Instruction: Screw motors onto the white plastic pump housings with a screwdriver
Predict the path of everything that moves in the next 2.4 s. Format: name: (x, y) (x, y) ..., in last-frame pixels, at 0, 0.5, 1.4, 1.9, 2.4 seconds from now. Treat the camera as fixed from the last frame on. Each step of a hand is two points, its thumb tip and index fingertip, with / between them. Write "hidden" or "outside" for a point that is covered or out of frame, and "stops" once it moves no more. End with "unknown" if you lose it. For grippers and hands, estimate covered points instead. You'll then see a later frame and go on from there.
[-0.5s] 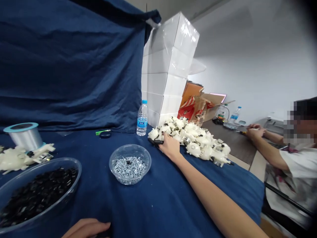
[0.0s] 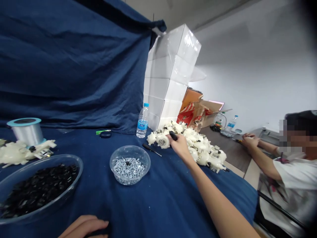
black-handled screwdriver: (173, 136) (165, 166) outside outside outside
white plastic pump housing with motor: (163, 139) (130, 200) outside outside outside
right hand: (165, 135)/(168, 137) (136, 168)/(127, 177) (81, 237)/outside outside outside

